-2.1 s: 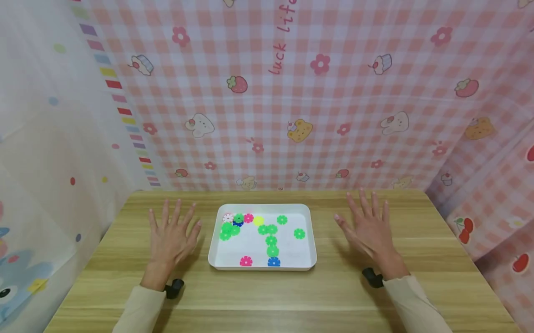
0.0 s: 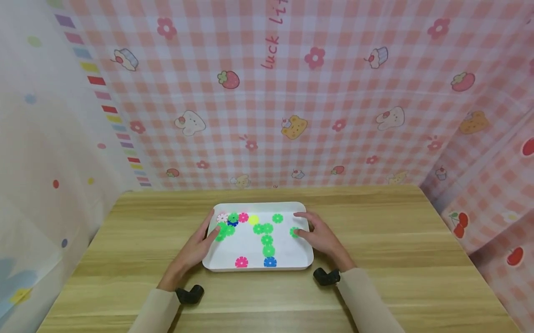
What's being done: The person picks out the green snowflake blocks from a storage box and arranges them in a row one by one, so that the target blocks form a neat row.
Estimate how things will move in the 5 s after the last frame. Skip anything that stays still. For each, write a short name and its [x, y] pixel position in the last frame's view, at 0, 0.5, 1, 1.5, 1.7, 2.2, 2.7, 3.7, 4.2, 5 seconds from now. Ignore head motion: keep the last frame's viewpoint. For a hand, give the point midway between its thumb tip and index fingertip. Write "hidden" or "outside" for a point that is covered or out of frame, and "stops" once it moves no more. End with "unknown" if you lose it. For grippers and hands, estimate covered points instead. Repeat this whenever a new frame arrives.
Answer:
green snowflake block: [295, 232] [295, 232] [295, 231] [295, 230] [295, 230] [295, 234] [294, 237] [302, 220] [319, 219] [322, 223]
right hand: [291, 220] [291, 224] [291, 227] [293, 226] [293, 227] [293, 230] [293, 230] [303, 217] [319, 214] [321, 217]

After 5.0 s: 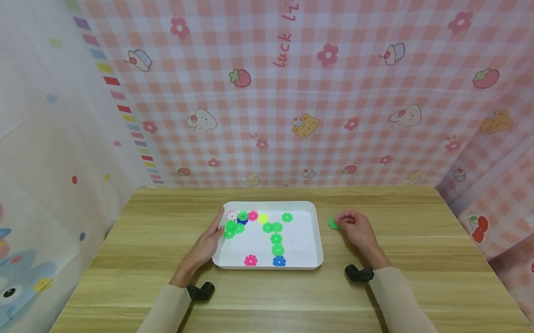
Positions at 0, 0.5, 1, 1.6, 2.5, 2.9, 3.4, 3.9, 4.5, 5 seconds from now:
right hand: [332, 217] [331, 217] [331, 217] [331, 217] [288, 220] [275, 237] [274, 244] [275, 246] [276, 243] [279, 234]

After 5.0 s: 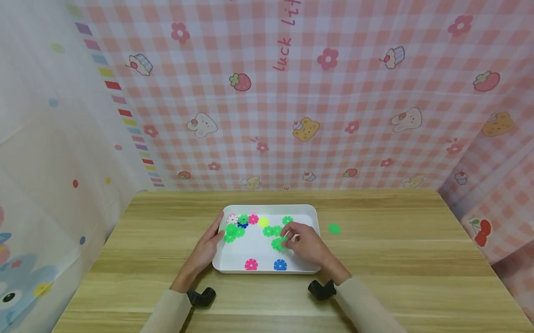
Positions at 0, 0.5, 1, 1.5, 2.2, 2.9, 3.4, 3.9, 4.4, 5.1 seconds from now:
green snowflake block: [283, 244] [298, 232] [325, 224] [337, 224] [347, 227] stops
right hand: [280, 237] [294, 227] [321, 219] [334, 219] [343, 220] [342, 222] [342, 222] [342, 222] [332, 216] [283, 229]

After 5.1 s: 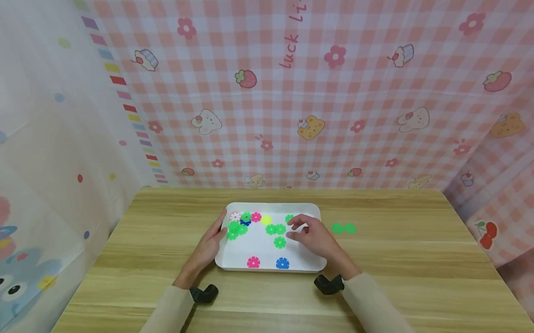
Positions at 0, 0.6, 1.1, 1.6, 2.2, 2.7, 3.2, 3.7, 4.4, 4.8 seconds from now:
green snowflake block: [280, 242] [280, 242] [279, 243] [280, 243] [281, 242] [281, 239] [291, 232] [318, 224] [359, 223] [364, 227]
right hand: [286, 227] [277, 237] [277, 237] [278, 239] [279, 238] [280, 235] [289, 228] [316, 221] [354, 218] [359, 220]

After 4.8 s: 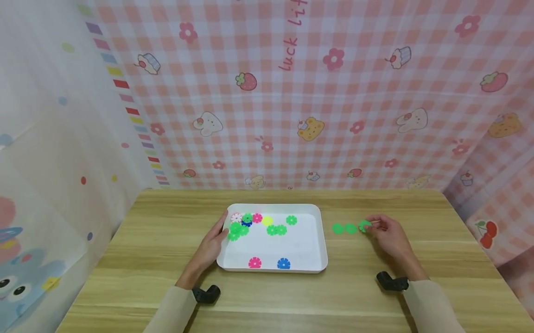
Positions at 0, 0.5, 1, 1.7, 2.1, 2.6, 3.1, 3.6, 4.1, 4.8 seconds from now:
right hand: [359, 220] [358, 221] [358, 221] [358, 222] [358, 223] [358, 222] [344, 216] [298, 210] [279, 222] [279, 226]

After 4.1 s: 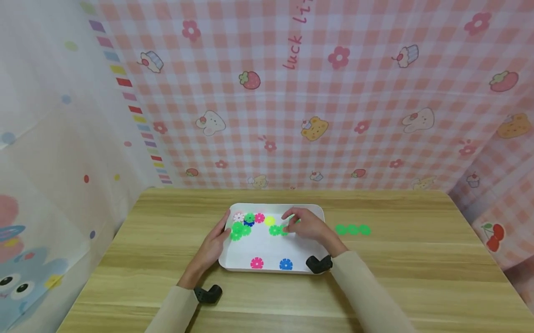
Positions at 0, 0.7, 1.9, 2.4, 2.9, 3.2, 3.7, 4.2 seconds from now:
green snowflake block: [283, 230] [284, 230] [284, 230] [284, 230] [298, 218] [308, 217] [336, 216] [365, 221]
right hand: [281, 222] [281, 226] [282, 229] [282, 226] [296, 216] [305, 214] [332, 212] [360, 216]

